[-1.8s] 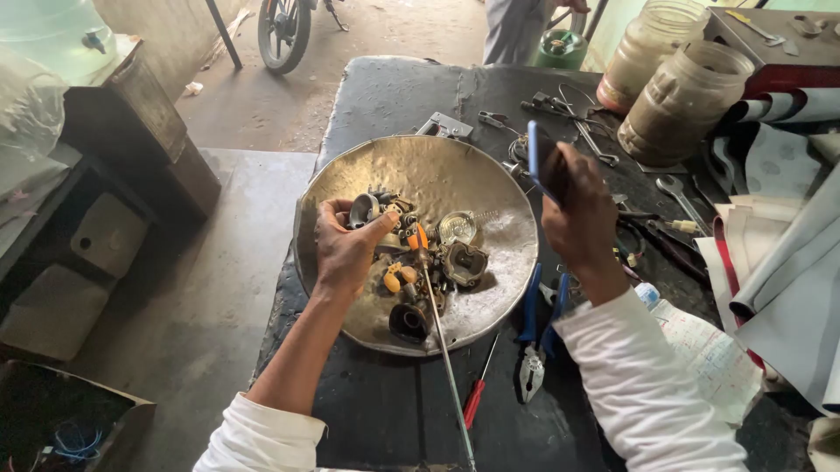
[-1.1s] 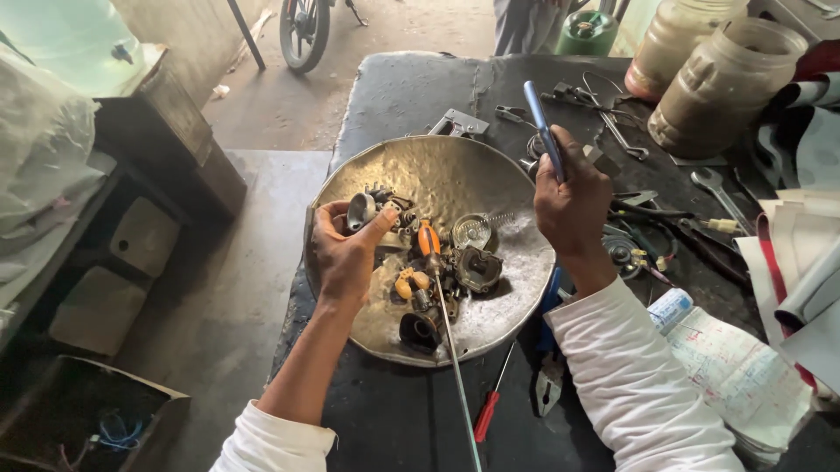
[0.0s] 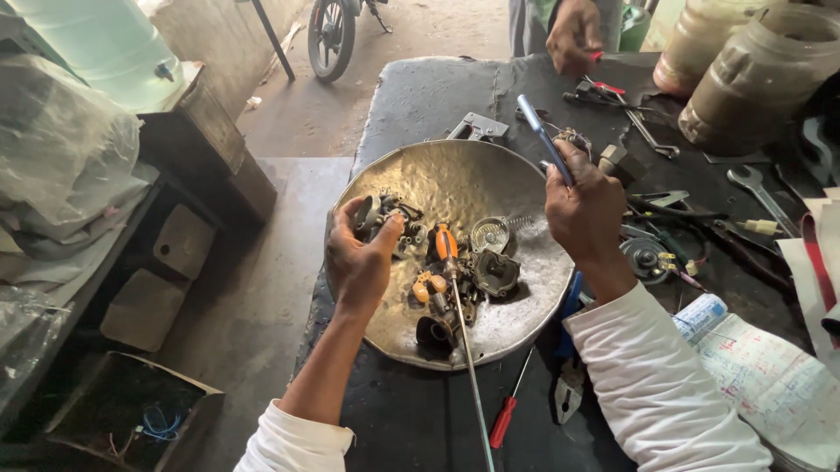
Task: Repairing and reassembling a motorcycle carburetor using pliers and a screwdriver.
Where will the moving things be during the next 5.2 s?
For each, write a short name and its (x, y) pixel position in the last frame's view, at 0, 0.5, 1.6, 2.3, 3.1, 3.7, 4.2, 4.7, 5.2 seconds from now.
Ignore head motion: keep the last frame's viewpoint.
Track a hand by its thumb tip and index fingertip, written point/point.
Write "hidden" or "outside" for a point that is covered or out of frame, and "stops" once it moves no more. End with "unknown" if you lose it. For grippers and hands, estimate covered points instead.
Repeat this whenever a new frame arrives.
metal carburetor body: (383, 220) (386, 222) (409, 240) (407, 233) (414, 239) (410, 243) (419, 244) (431, 255) (429, 263)
blue-handled pliers: (570, 354) (570, 354) (571, 364) (685, 334) (494, 253) (487, 261) (496, 265) (508, 271) (526, 265)
left hand: (396, 216)/(368, 200) (404, 220)/(367, 205) (410, 232)/(388, 215) (412, 237)/(407, 219) (426, 240)/(404, 217) (424, 246)/(401, 220) (431, 251)/(410, 221) (442, 255)/(420, 222) (430, 250)/(435, 237)
right hand: (552, 165)/(558, 140) (551, 168)/(559, 145) (605, 350)/(543, 321) (679, 372)/(701, 376) (521, 291)/(521, 271) (514, 302)/(510, 282) (517, 300)/(533, 298) (518, 304)/(540, 306) (546, 300)/(563, 295)

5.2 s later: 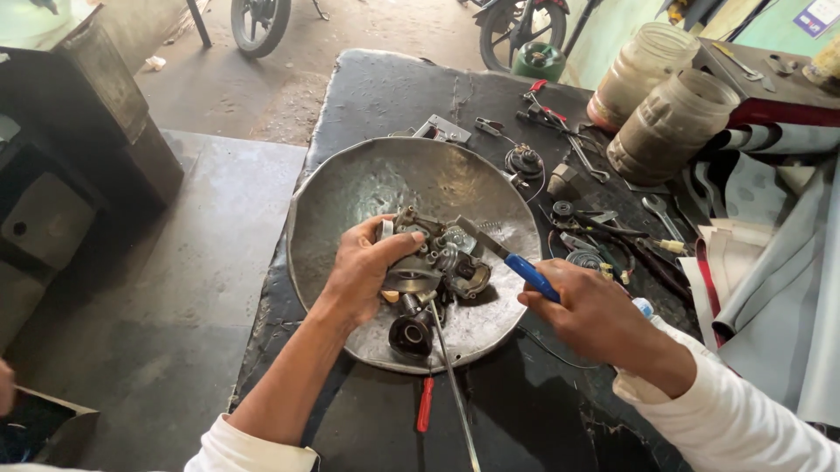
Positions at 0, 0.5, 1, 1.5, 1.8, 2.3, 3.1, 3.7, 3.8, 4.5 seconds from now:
metal carburetor body: (411, 252) (412, 244) (416, 244) (427, 246) (420, 247) (427, 257) (430, 259) (440, 257) (443, 259) (446, 264)
blue-handled pliers: (512, 260) (508, 268) (495, 264) (503, 267) (505, 268) (532, 259) (533, 279) (543, 278) (549, 283) (566, 268)
left hand: (416, 238)/(417, 227) (428, 249)/(416, 217) (433, 249)/(402, 210) (447, 254)/(411, 207) (443, 252)/(416, 206) (437, 257)/(433, 220) (441, 261)/(439, 225) (458, 271)/(450, 235) (462, 277)/(449, 229) (448, 259)/(455, 228)
right hand: (522, 295)/(534, 291) (517, 314)/(537, 310) (509, 301)/(527, 284) (507, 302)/(519, 293) (516, 300)/(518, 278) (534, 288)/(545, 282) (543, 314)/(549, 297) (564, 305)/(576, 293) (564, 312)/(580, 295) (570, 298)/(584, 286)

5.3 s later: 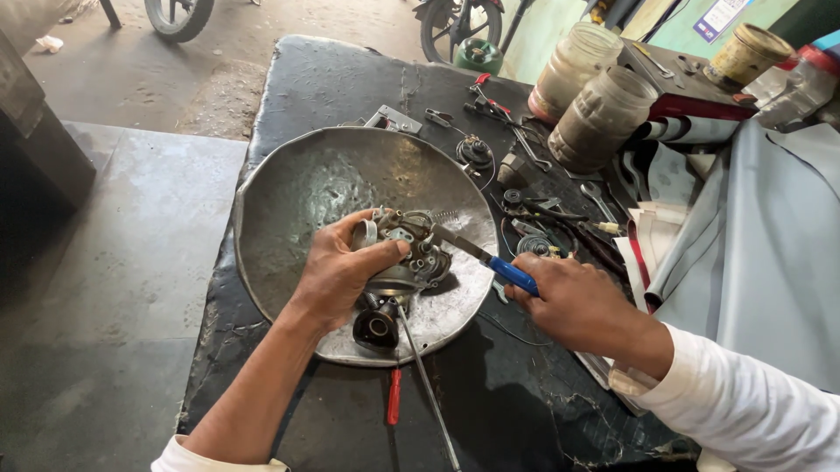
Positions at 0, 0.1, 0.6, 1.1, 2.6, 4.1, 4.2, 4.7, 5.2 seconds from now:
blue-handled pliers: (493, 262) (492, 262) (481, 262) (502, 254) (483, 260) (490, 258) (487, 257) (474, 251) (465, 246)
left hand: (402, 248)/(406, 223) (405, 249)/(405, 225) (405, 245)/(403, 222) (395, 241)/(397, 219) (411, 243)/(397, 203) (408, 253)/(379, 200) (409, 255)/(380, 200) (409, 251)/(374, 203) (406, 245)/(350, 197)
right hand: (507, 291)/(516, 282) (507, 290)/(515, 281) (490, 297)/(504, 278) (513, 286)/(514, 283) (485, 290)/(499, 272) (519, 287)/(514, 257) (523, 287)/(517, 254) (515, 279)/(511, 255) (478, 276)/(490, 247)

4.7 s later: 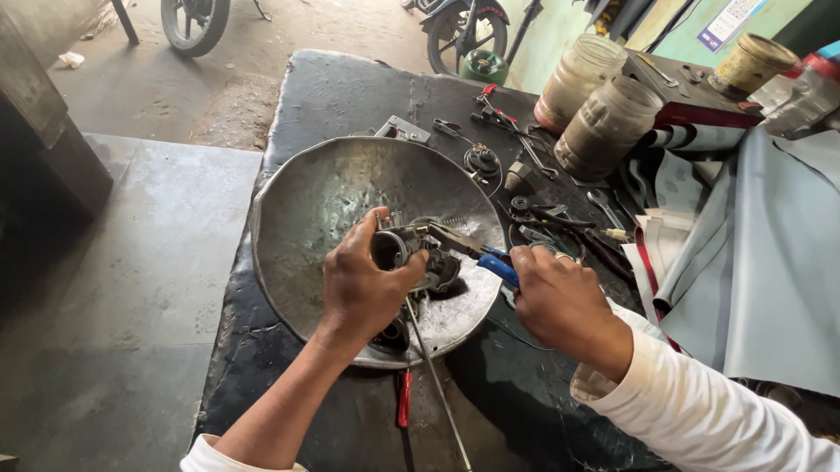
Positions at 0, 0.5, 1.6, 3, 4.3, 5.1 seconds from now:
metal carburetor body: (400, 249) (391, 242) (377, 247) (361, 229) (406, 251) (402, 253)
blue-handled pliers: (483, 256) (473, 251) (494, 292) (523, 260) (590, 264) (590, 264)
left hand: (419, 255)/(386, 209) (416, 250)/(362, 204) (378, 238)/(377, 215) (374, 231)/(357, 196) (414, 255)/(390, 212) (427, 257)/(393, 209)
right hand: (523, 284)/(520, 260) (487, 280)/(498, 252) (498, 334)/(488, 332) (515, 297)/(519, 296) (451, 263)/(446, 239) (436, 255)/(426, 240)

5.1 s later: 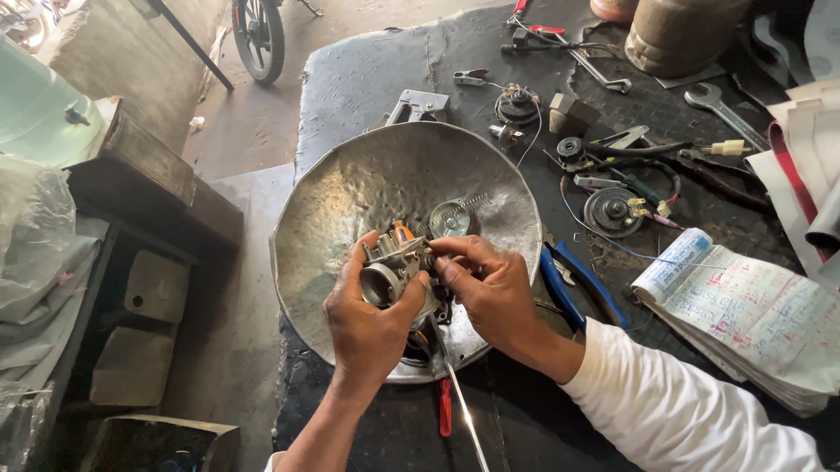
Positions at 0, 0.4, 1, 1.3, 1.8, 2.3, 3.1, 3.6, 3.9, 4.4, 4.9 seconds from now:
metal carburetor body: (398, 274) (399, 278) (383, 266) (393, 262) (374, 271) (344, 262) (333, 265) (341, 255) stops
blue-handled pliers: (570, 278) (570, 278) (570, 278) (570, 278) (570, 278) (570, 278) (570, 278) (548, 268) (548, 268) (581, 256) (621, 240)
left hand: (420, 275)/(376, 232) (423, 280)/(378, 233) (382, 259)/(367, 225) (381, 278)/(366, 216) (318, 246)/(378, 219) (307, 240)/(328, 223) (291, 251)/(318, 231) (300, 243)/(312, 224) (303, 242)/(314, 225) (300, 241)/(312, 223) (307, 246)/(314, 223)
right hand: (441, 263)/(429, 247) (448, 266)/(435, 247) (445, 287)/(441, 253) (424, 311)/(431, 247) (419, 299)/(412, 230) (383, 312)/(374, 233) (369, 320)/(349, 228) (564, 280)/(585, 259) (559, 287)/(572, 257) (597, 256)/(610, 248) (626, 266)/(616, 254)

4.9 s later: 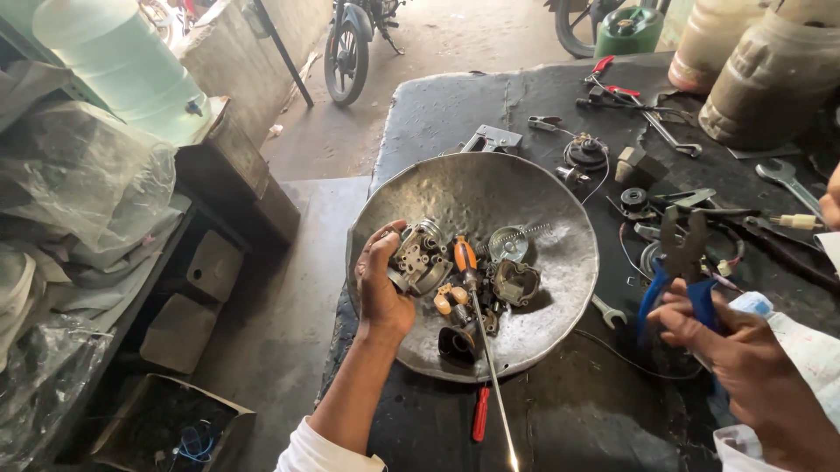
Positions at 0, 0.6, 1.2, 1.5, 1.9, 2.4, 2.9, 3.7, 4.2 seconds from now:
metal carburetor body: (419, 258) (425, 261) (427, 264) (426, 264) (425, 263) (431, 264) (428, 260) (430, 252) (435, 253)
blue-handled pliers: (681, 282) (528, 279) (512, 285) (528, 283) (515, 286) (522, 299) (524, 304) (520, 300) (528, 301)
left hand: (390, 239)/(398, 222) (401, 249)/(410, 226) (404, 247)/(411, 229) (396, 241)/(409, 230) (397, 240)/(406, 231) (414, 258)/(420, 234) (421, 262)/(427, 234) (418, 257)/(422, 225) (425, 260)/(431, 228)
right hand: (682, 312)/(672, 301) (526, 332)/(532, 305) (521, 338)/(517, 316) (540, 347)/(511, 305) (550, 347)/(521, 309) (573, 345)/(515, 314) (567, 357)/(512, 337) (524, 348)/(494, 344) (519, 335)/(504, 347)

